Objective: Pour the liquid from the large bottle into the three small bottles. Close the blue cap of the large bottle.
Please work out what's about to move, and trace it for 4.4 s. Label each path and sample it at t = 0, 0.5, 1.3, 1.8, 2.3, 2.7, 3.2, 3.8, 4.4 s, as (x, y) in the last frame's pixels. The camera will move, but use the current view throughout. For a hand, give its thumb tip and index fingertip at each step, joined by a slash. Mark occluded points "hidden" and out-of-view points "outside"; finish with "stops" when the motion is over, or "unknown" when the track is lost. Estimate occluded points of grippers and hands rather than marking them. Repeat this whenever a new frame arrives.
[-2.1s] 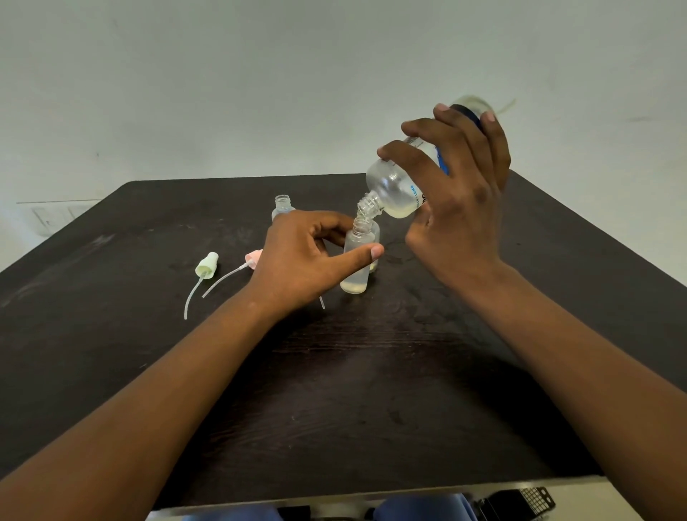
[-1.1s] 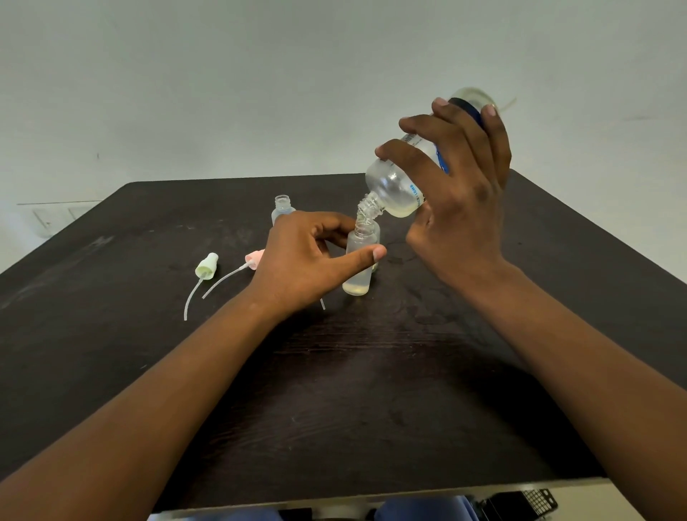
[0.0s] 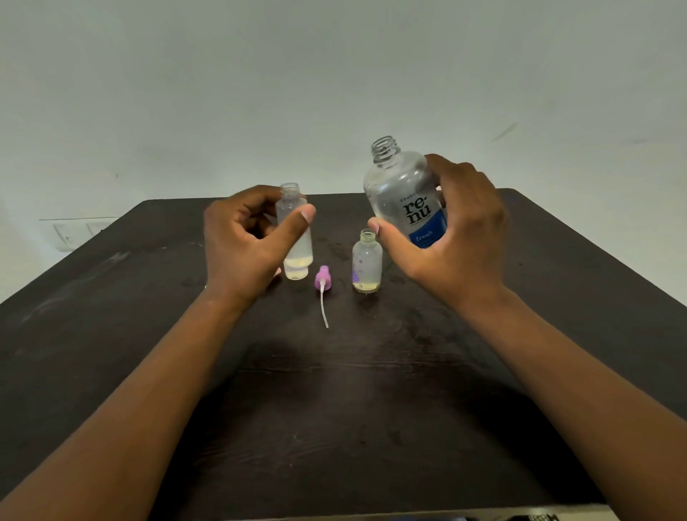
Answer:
large clear renu bottle: (411, 206) (401, 218) (389, 226) (387, 225) (384, 226) (376, 233) (374, 238) (379, 243) (387, 250)
blue bottle cap: hidden hidden hidden hidden hidden hidden (447, 267) (448, 256) (424, 182)
small frosted bottle: (294, 226) (237, 216) (246, 249) stops
left hand: (304, 205)/(300, 203) (245, 191)/(239, 194) (258, 225)/(244, 231) (248, 208)/(226, 203) (355, 232)/(343, 188) (391, 266)/(354, 186) (391, 267)/(355, 190) (393, 272)/(359, 194) (401, 280)/(371, 202)
right hand: (375, 216)/(421, 173) (370, 215)/(409, 178) (361, 223)/(395, 186) (362, 221)/(394, 183) (365, 216)/(389, 186) (362, 230)/(379, 196) (459, 236)/(450, 228) (446, 265)/(440, 257) (433, 180)/(421, 168)

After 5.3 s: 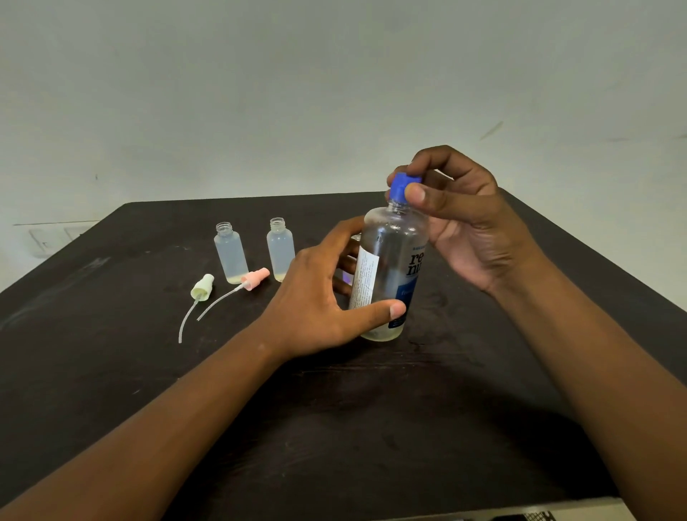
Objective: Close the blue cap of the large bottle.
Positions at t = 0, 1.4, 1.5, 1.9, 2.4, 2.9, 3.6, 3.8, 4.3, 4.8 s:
large clear renu bottle: (389, 270) (388, 267) (387, 267) (391, 268) (392, 267) (393, 264) (394, 273) (390, 272) (400, 277) (467, 209)
blue bottle cap: (404, 188) (405, 187) (404, 187) (406, 188) (405, 183) (408, 174) (409, 186) (409, 183) (417, 185) (491, 130)
left hand: (400, 298)/(375, 216) (397, 298)/(372, 213) (397, 298)/(373, 213) (400, 298)/(376, 212) (405, 298)/(377, 210) (409, 295)/(377, 204) (415, 308)/(385, 211) (414, 306)/(385, 210) (421, 311)/(397, 210) (415, 321)/(418, 280)
right hand: (407, 196)/(410, 176) (419, 188)/(412, 175) (416, 193)/(413, 176) (423, 196)/(414, 178) (416, 188)/(407, 168) (422, 190)/(413, 157) (408, 191)/(418, 177) (393, 200)/(422, 157) (386, 285)/(417, 234) (439, 210)/(498, 189)

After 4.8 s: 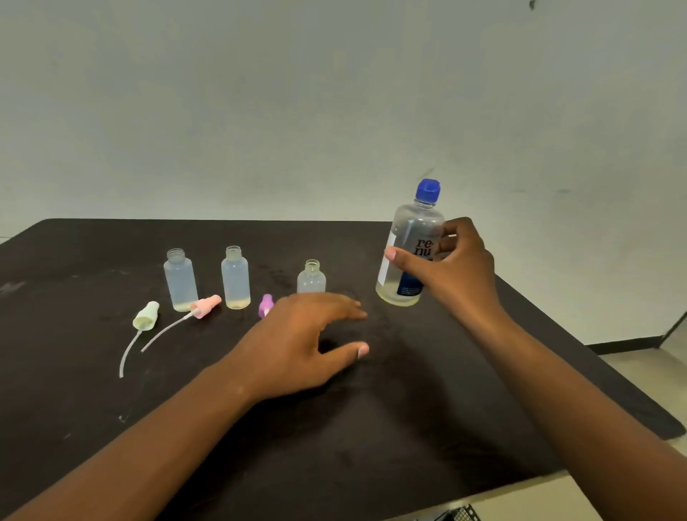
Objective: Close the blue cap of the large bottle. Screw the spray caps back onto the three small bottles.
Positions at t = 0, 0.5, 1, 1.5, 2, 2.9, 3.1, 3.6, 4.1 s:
large clear renu bottle: (410, 251) (399, 216) (386, 221) (392, 228) stops
blue bottle cap: (427, 191) (402, 176) (397, 182) stops
purple spray cap with tube: (266, 306) (266, 306) (266, 306) (266, 306) (266, 306) (277, 307) (272, 296) (324, 261) (371, 231)
left hand: (366, 345)/(367, 307) (373, 367)/(379, 328) (374, 364)/(378, 326) (371, 348)/(372, 328) (258, 272)/(252, 299) (286, 296)/(266, 303) (279, 286)/(263, 300) (320, 266)/(314, 253) (328, 285)/(293, 222)
right hand: (386, 246)/(431, 231) (378, 216)/(414, 208) (375, 214)/(410, 209) (380, 220)/(415, 214) (341, 269)/(336, 249) (303, 299)/(311, 272) (305, 291)/(315, 263) (319, 266)/(317, 256) (359, 228)/(367, 222)

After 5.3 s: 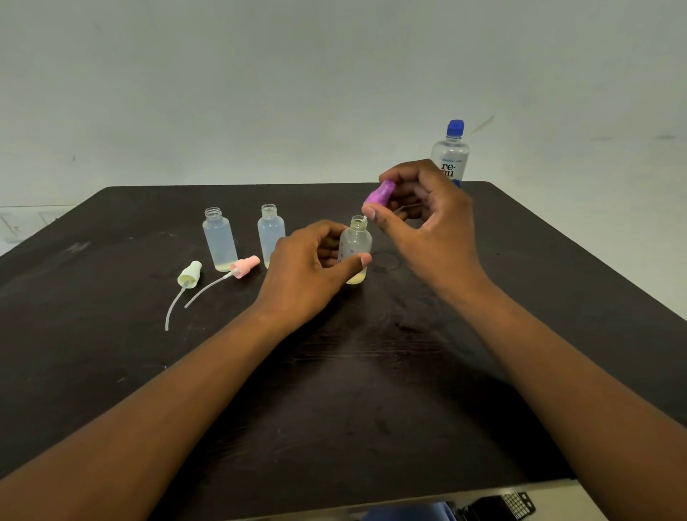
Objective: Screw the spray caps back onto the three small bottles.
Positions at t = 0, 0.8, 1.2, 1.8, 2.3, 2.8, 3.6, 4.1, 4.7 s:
purple spray cap with tube: (378, 197) (364, 208) (361, 207) (362, 207) (363, 205) (359, 207) (361, 209) stops
right hand: (365, 206)/(386, 182) (349, 223)/(363, 204) (360, 226)/(363, 202) (364, 218)/(365, 197) (352, 222)/(366, 203) (368, 214)/(367, 186) (359, 226)/(365, 202) (360, 225)/(365, 203) (360, 219)/(365, 198)

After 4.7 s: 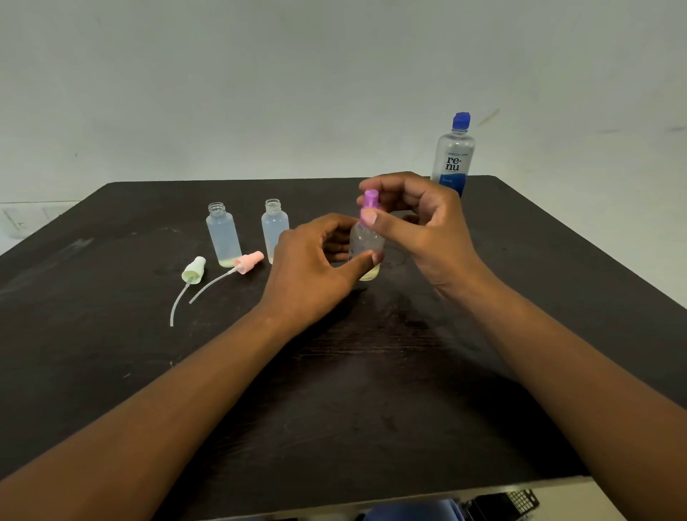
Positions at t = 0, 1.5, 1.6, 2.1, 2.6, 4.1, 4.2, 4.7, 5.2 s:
small clear bottle with purple print: (366, 248) (360, 250) (361, 251) (351, 251) (343, 236) (352, 241) stops
purple spray cap with tube: (369, 205) (367, 207) (368, 209) (358, 211) (351, 201) stops
light pink spray cap with tube: (249, 261) (249, 261) (249, 261) (249, 261) (249, 261) (260, 260) (260, 257) (305, 190) (355, 208)
left hand: (380, 251)/(363, 220) (373, 250)/(367, 218) (374, 251)/(370, 221) (371, 247)/(361, 224) (353, 252)/(339, 210) (261, 258)/(235, 249) (262, 258)/(234, 250) (317, 183)/(301, 196) (349, 223)/(347, 197)
right hand: (366, 214)/(370, 192) (364, 227)/(369, 197) (363, 229)/(369, 199) (354, 231)/(361, 205) (344, 233)/(352, 210) (356, 202)/(379, 180) (361, 197)/(381, 186) (351, 204)/(356, 212) (362, 204)/(349, 218)

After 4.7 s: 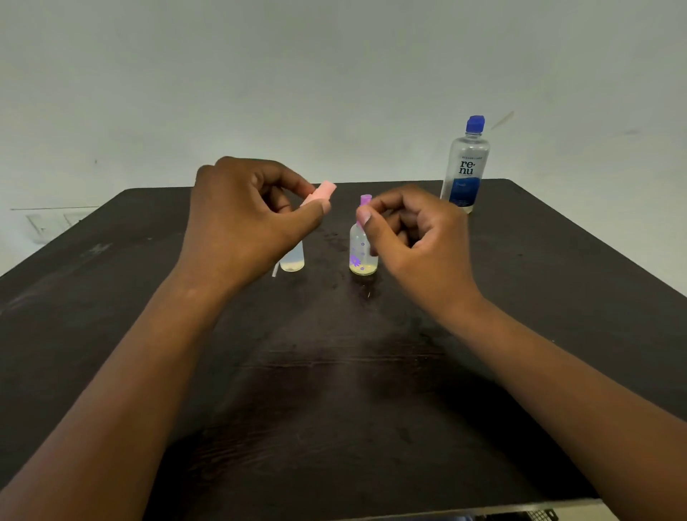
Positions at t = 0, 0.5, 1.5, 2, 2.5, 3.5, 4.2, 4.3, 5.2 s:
small frosted bottle: (292, 257) (294, 248) (297, 235) (333, 246) (348, 256) (353, 260) stops
light pink spray cap with tube: (319, 196) (368, 214) (396, 189) (423, 171) (370, 212) (364, 217) stops
left hand: (330, 189)/(314, 201) (362, 229)/(360, 202) (310, 225)/(297, 221) (351, 240)/(333, 225) (366, 253)/(352, 231) (367, 256)/(359, 232) stops
right hand: (365, 209)/(369, 217) (376, 209)/(362, 224) (398, 184)/(392, 189) (426, 167)/(416, 172) (369, 213)/(370, 204) (362, 224)/(363, 208) (354, 233)/(373, 204) (364, 227)/(373, 192) (367, 231)/(369, 196)

